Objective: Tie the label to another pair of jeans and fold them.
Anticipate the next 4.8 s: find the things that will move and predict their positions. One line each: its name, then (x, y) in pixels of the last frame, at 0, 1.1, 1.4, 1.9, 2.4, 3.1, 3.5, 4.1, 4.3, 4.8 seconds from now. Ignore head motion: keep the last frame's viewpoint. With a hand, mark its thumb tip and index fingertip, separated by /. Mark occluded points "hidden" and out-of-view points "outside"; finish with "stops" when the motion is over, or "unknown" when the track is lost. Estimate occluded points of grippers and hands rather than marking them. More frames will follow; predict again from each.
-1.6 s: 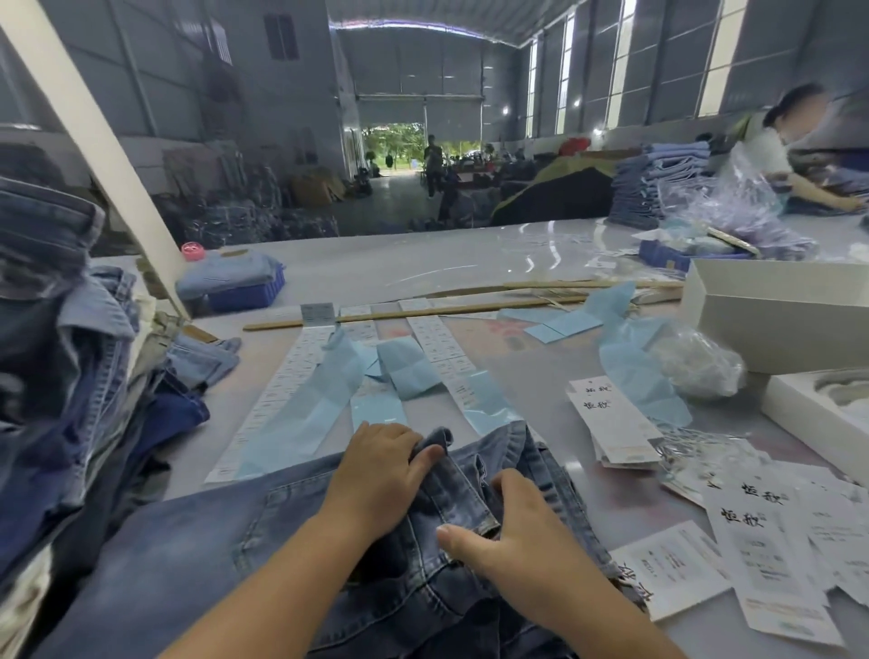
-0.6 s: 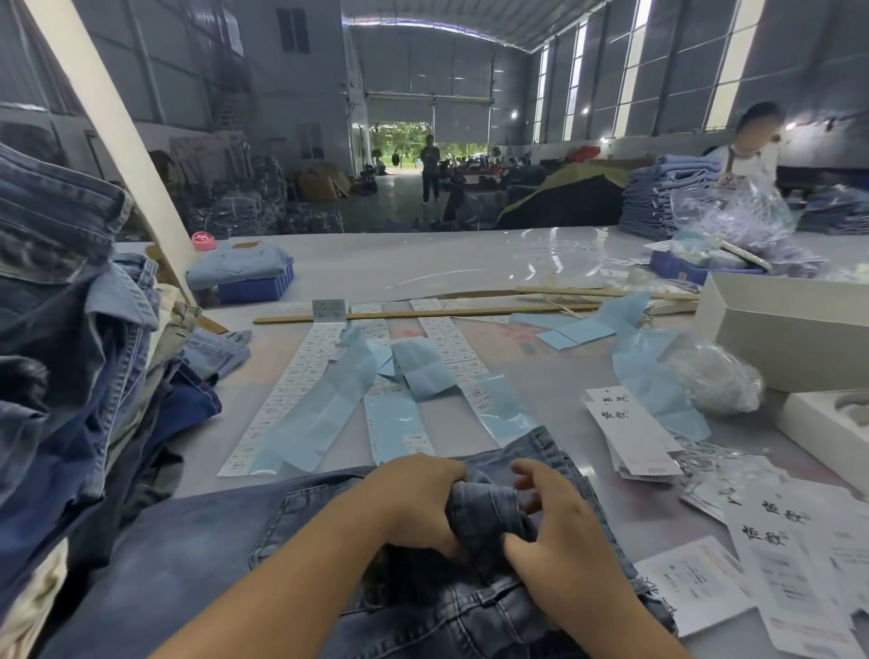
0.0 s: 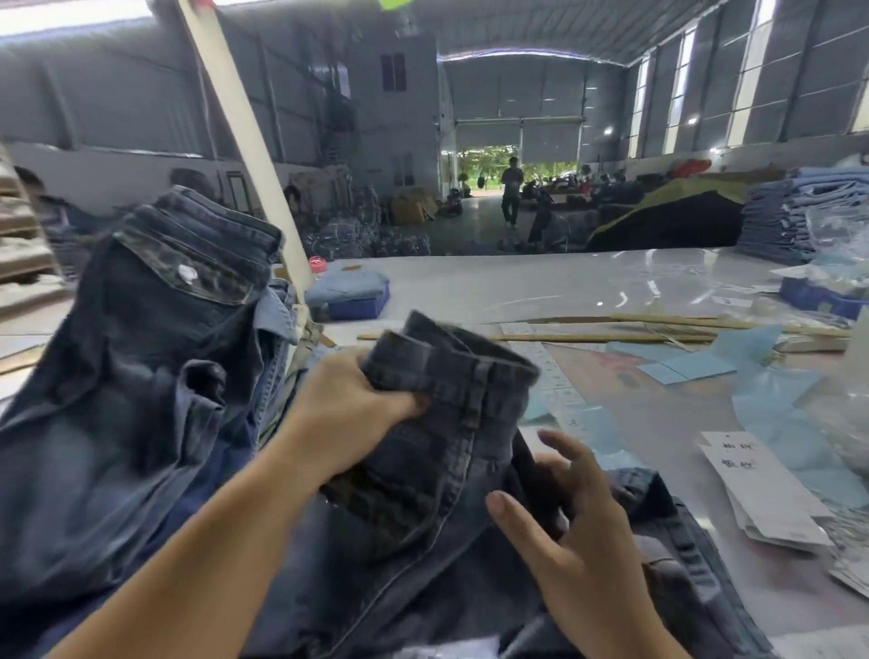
blue jeans with buttoned camouflage pocket flap: (401, 503) (182, 393) (62, 297) (197, 387) (206, 400) (434, 631) (427, 605) (330, 562) (330, 562) hidden
pile of blue and cream jeans: (143, 421) (143, 421) (143, 421) (143, 421) (143, 421) (255, 447) (265, 441) (217, 410) (208, 417) (197, 406)
left hand: (432, 404)/(422, 379) (99, 345)/(102, 302) outside (145, 315)/(95, 322) (170, 295)/(150, 302) (447, 569)/(436, 506) (425, 461)/(428, 434) (278, 367)/(305, 406) (236, 411)/(217, 398) (194, 412)/(168, 382)
right hand: (487, 495)/(527, 434) (201, 276)/(235, 245) (114, 175)/(230, 121) (218, 316)/(266, 274) (258, 319)/(309, 290) (504, 559)/(559, 501) (501, 509)/(537, 490) (288, 394)/(355, 353) (227, 416)/(279, 343) (228, 376)/(234, 355)

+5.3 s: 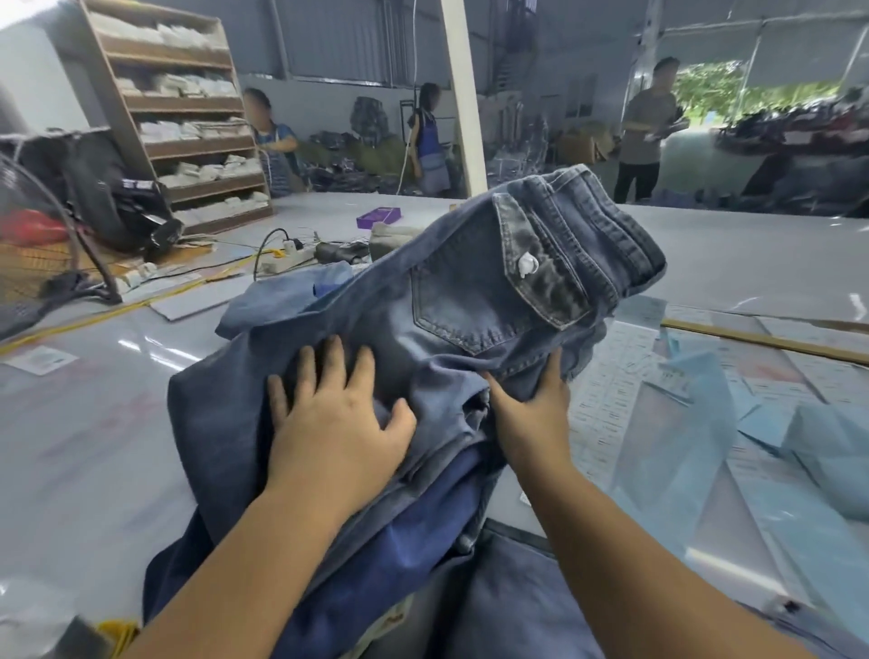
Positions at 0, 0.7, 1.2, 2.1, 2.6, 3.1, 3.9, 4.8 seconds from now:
pile of blue and cream jeans: (380, 394) (348, 374) (344, 372) (323, 365) (320, 353) (306, 350) (322, 351) (285, 345)
left hand: (405, 395)/(365, 335) (363, 428)/(311, 330) (416, 447)/(320, 336) (379, 437)/(290, 326) (374, 467)/(317, 342) (373, 410)/(288, 305) (404, 429)/(335, 332) (341, 367)/(252, 292)
right hand: (477, 368)/(548, 336) (417, 337)/(464, 275) (414, 358)/(476, 337) (381, 343)/(459, 337) (374, 338)/(439, 322) (349, 318)/(412, 279) (407, 336)/(486, 334) (324, 330)/(397, 273)

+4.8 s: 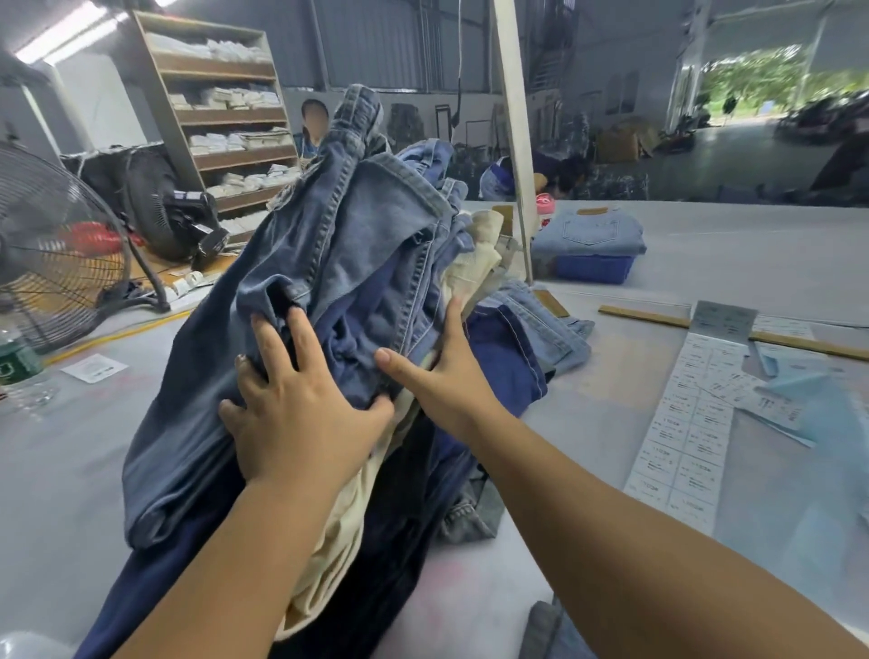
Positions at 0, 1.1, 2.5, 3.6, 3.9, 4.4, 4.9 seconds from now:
blue jeans with buttoned camouflage pocket flap: hidden hidden hidden hidden outside (525, 622) outside
pile of blue and cream jeans: (326, 360) (338, 364) (316, 384) stops
left hand: (390, 392)/(293, 306) (441, 400)/(325, 303) outside (541, 595)/(511, 485) (512, 513)/(464, 407) (449, 480)/(451, 470) (495, 495)/(471, 403)
right hand: (371, 350)/(451, 282) (457, 378)/(511, 348) outside (621, 619)/(709, 484) (588, 509)/(699, 422) (516, 504)/(564, 445) (512, 538)/(527, 533)

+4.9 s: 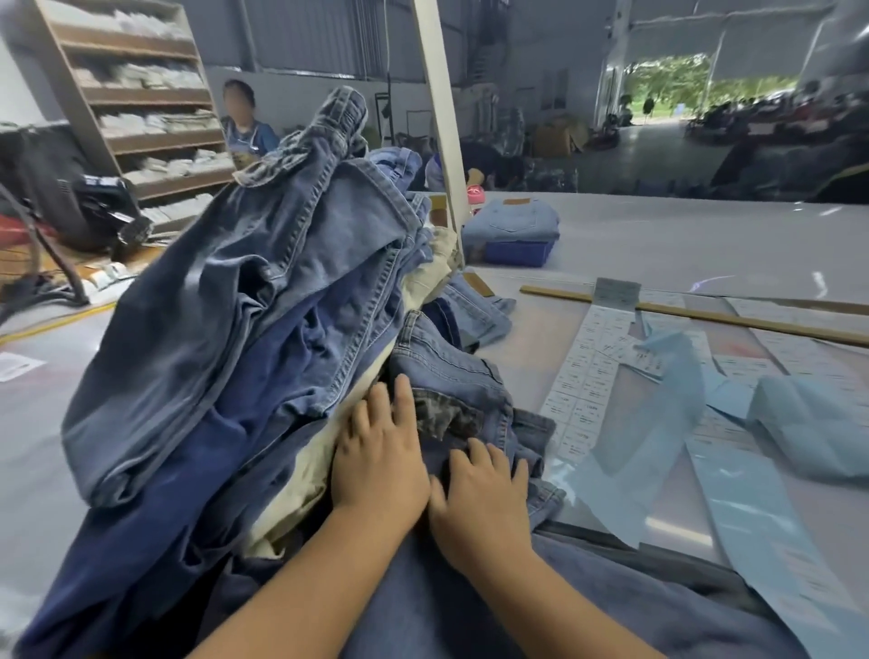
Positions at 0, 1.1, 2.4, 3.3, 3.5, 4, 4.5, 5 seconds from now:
blue jeans with buttoned camouflage pocket flap: (441, 516) outside stops
blue jeans with camouflage pocket flap: (638, 605) outside (615, 637) (595, 615) stops
left hand: (416, 438)/(393, 362) outside outside unknown
right hand: (431, 470)/(446, 469) outside unknown

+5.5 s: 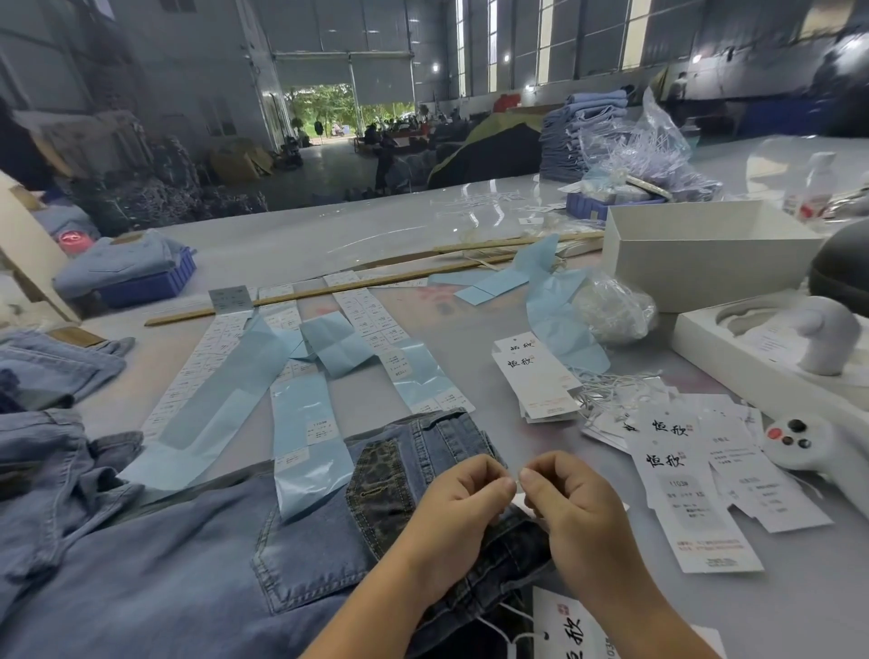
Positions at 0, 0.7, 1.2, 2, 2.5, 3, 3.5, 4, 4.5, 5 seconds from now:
blue jeans with camouflage pocket flap: (299, 564) (299, 564) (299, 564) (299, 564) (299, 564) (299, 564) (299, 564) (299, 564) (323, 582) (333, 583)
white paper hang tag: (530, 505) (561, 482) (617, 492) (671, 525) (648, 486) (633, 430) (682, 451) (675, 474) (660, 488) (660, 488)
white tag string with plastic lock: (517, 486) (526, 501) (616, 443) (666, 373) (662, 367) (614, 379) hidden hidden hidden hidden
left hand: (517, 485)/(510, 497) (489, 465)/(493, 465) (606, 487)/(583, 486) (637, 479)/(641, 457) (623, 453)/(627, 426) (643, 452)/(642, 414) (710, 460)/(686, 427) (680, 513)/(672, 487) (439, 443)/(405, 434) (423, 473)/(377, 462)
right hand: (521, 471)/(519, 494) (531, 506)/(526, 507) (619, 421)/(614, 417) (675, 374)/(668, 374) (661, 373)/(656, 371) (617, 373)/(621, 361) (655, 404)/(651, 419) (680, 456)/(677, 428) (483, 497)/(511, 523) (479, 534)/(476, 463)

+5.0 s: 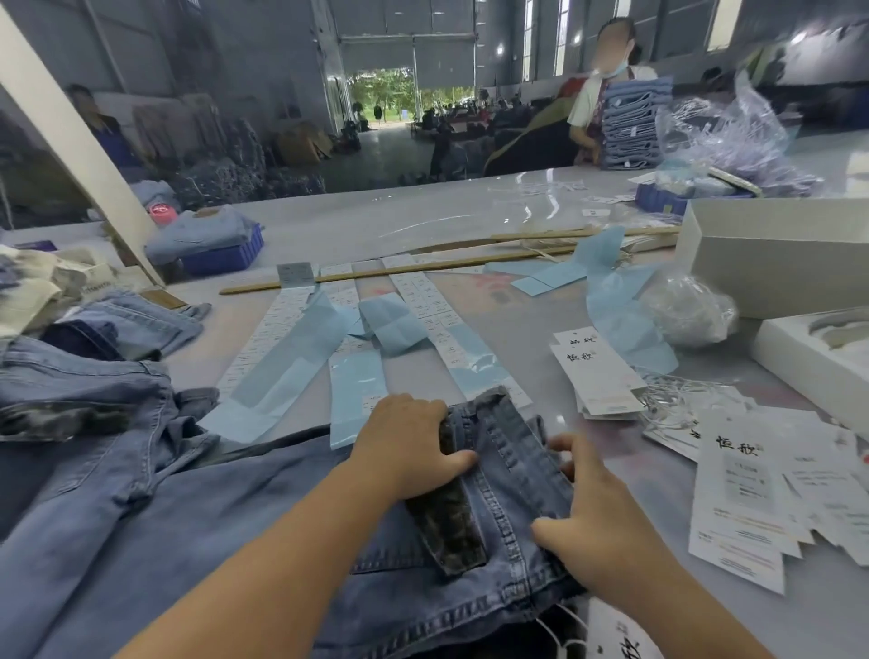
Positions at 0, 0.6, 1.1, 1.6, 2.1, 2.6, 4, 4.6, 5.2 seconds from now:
blue jeans with camouflage pocket flap: (373, 550) (393, 537) (382, 543) (358, 485) (330, 499) (355, 508) (212, 464) (159, 422) (136, 490)
left hand: (480, 455)/(436, 439) (450, 469)/(453, 417) (427, 473)/(436, 425) (278, 340)/(294, 315) (208, 388)/(248, 369) (299, 403)/(315, 323) outside outside outside
right hand: (536, 521)/(537, 451) (517, 515)/(540, 430) (477, 450)/(486, 386) (418, 374)/(487, 317) (361, 449)/(358, 426) (366, 542)/(366, 459) (49, 351)/(75, 318) outside (69, 424)/(112, 390)

